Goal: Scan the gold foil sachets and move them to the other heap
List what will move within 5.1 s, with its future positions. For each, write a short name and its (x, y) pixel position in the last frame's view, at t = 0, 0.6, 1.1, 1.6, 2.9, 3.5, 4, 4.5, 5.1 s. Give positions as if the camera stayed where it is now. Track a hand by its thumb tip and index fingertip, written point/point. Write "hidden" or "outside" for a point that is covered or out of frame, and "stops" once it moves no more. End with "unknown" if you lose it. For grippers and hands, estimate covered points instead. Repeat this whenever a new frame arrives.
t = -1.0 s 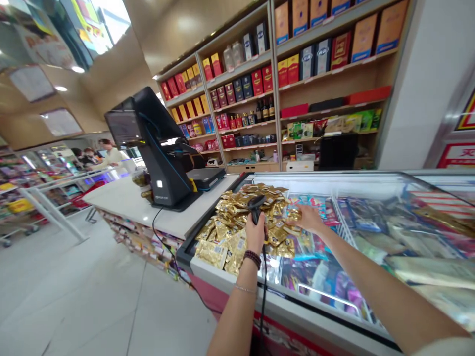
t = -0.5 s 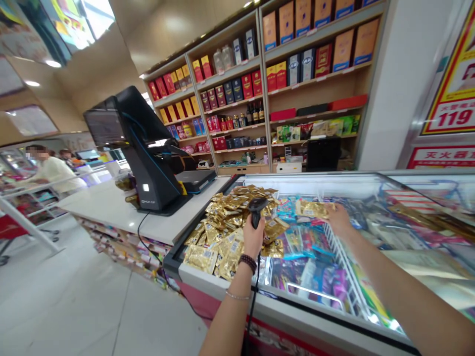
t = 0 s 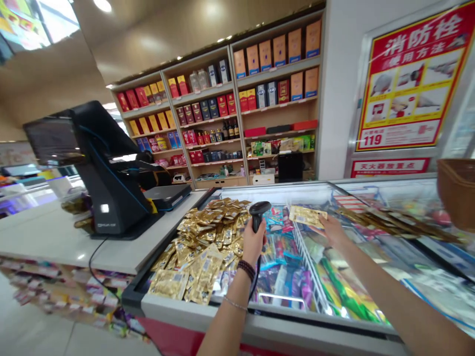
black handheld barcode scanner: (258, 213) (297, 222) (300, 224) (300, 223) (282, 213) (220, 221) (224, 223) (273, 220) (307, 221)
gold foil sachet: (307, 217) (327, 214) (328, 215) (330, 215) hidden hidden hidden hidden hidden
gold foil sachet: hidden hidden hidden hidden hidden (246, 235) (259, 227) (285, 222) (322, 214)
left hand: (269, 215)/(260, 226) (310, 227)/(300, 235) (313, 232)/(300, 240) (313, 229)/(301, 239) (294, 215)/(285, 226) (229, 217)/(224, 231) (233, 224)/(227, 236) (284, 223)/(274, 232) (319, 227)/(310, 235)
right hand: (314, 212)/(318, 215) (334, 211)/(337, 214) (335, 211)/(338, 214) (337, 213)/(343, 216) (350, 214)/(346, 215) (242, 243)/(245, 226) (263, 224)/(267, 223) unknown

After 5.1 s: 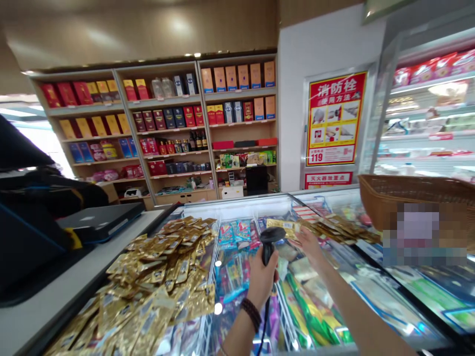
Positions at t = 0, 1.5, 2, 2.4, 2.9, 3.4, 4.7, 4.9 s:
black handheld barcode scanner: (270, 240) (279, 233) (287, 240) (262, 239) (186, 238) (181, 243) (251, 232) (271, 232)
gold foil sachet: (284, 228) (334, 220) hidden hidden hidden hidden hidden hidden
left hand: (281, 247)/(274, 255) (292, 238)/(283, 250) (299, 243)/(290, 256) (274, 240)/(267, 250) (196, 236)/(194, 252) (190, 242)/(189, 255) (263, 234)/(254, 244) (282, 238)/(273, 246)
right hand: (290, 231)/(293, 228) (340, 219)/(348, 222) unknown

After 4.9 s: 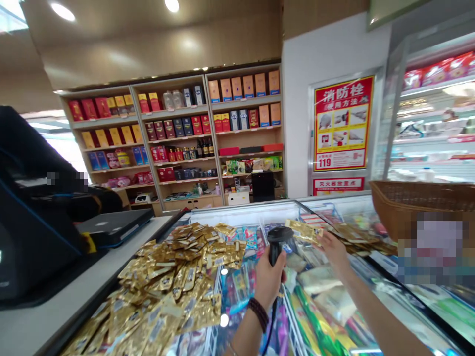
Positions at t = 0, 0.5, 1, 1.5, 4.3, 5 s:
black handheld barcode scanner: (278, 241) (281, 251) (281, 250) (282, 250) (230, 248) (282, 249)
left hand: (289, 247)/(280, 256) (291, 258)/(283, 267) (293, 257)/(284, 267) (293, 258)/(284, 267) (241, 247)/(234, 262) (294, 255)/(286, 265)

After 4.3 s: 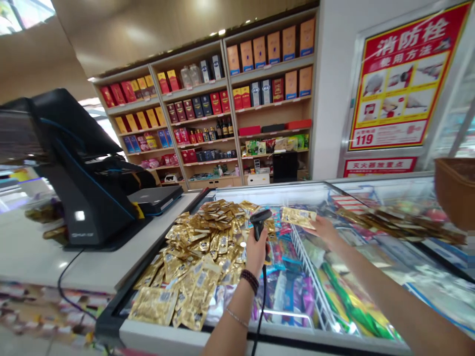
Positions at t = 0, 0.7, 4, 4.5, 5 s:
black handheld barcode scanner: (259, 222) (316, 226) (237, 220) (255, 226) (298, 217)
gold foil sachet: hidden hidden (261, 228) (292, 218) (322, 217)
left hand: (271, 221)/(263, 234) (331, 232)/(319, 241) (246, 219)/(242, 233) (265, 224)/(258, 237) (313, 222)/(300, 232)

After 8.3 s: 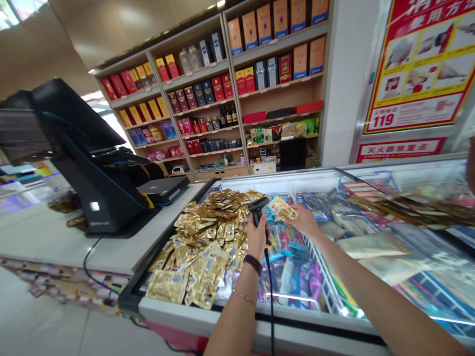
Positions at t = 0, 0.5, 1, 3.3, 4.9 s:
black handheld barcode scanner: (258, 210) (290, 212) (313, 214) (286, 201) (286, 205)
gold foil sachet: (282, 209) (333, 201) (339, 200) hidden hidden
left hand: (269, 208)/(261, 221) (305, 213)/(293, 224) (328, 218)/(314, 229) (300, 200)/(290, 213) (300, 205)/(290, 217)
right hand: (284, 219)/(286, 210) (333, 204)/(339, 198) (340, 200)/(345, 196) unknown

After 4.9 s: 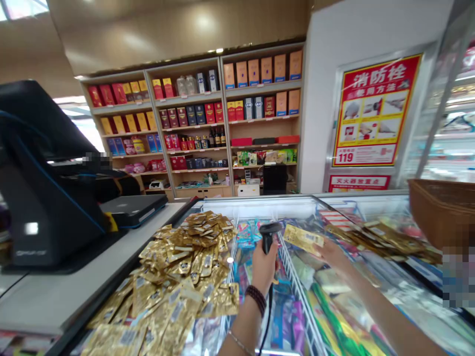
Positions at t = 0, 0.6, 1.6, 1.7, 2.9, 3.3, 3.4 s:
black handheld barcode scanner: (269, 233) (306, 246) (302, 243) (302, 244) (306, 238) (330, 239) (333, 244)
gold foil sachet: (304, 239) (310, 233) (311, 234) (311, 234) (341, 229) hidden hidden
left hand: (283, 234)/(272, 247) (323, 252)/(309, 263) (317, 250)/(306, 261) (317, 251)/(306, 262) (325, 243)/(309, 257) (352, 245)/(333, 258) (353, 248)/(334, 262)
right hand: (307, 241)/(309, 241) (316, 236)/(323, 243) (317, 236)/(318, 237) (316, 235)/(319, 239) (351, 227)/(357, 239) unknown

